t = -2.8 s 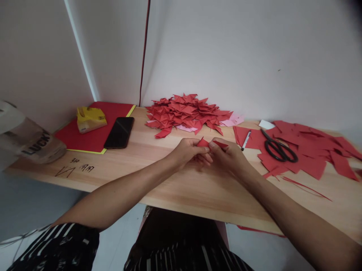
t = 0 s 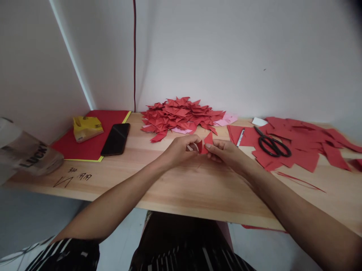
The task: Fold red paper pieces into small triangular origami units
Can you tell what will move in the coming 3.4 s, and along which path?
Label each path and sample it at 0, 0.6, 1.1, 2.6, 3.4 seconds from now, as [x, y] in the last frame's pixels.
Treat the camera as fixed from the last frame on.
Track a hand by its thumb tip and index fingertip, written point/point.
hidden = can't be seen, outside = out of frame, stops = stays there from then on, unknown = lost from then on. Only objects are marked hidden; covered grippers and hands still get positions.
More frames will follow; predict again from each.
left hand: [195, 153]/[200, 151] [205, 159]/[206, 155] [207, 153]/[207, 152] [204, 146]/[197, 146] [200, 146]/[194, 143]

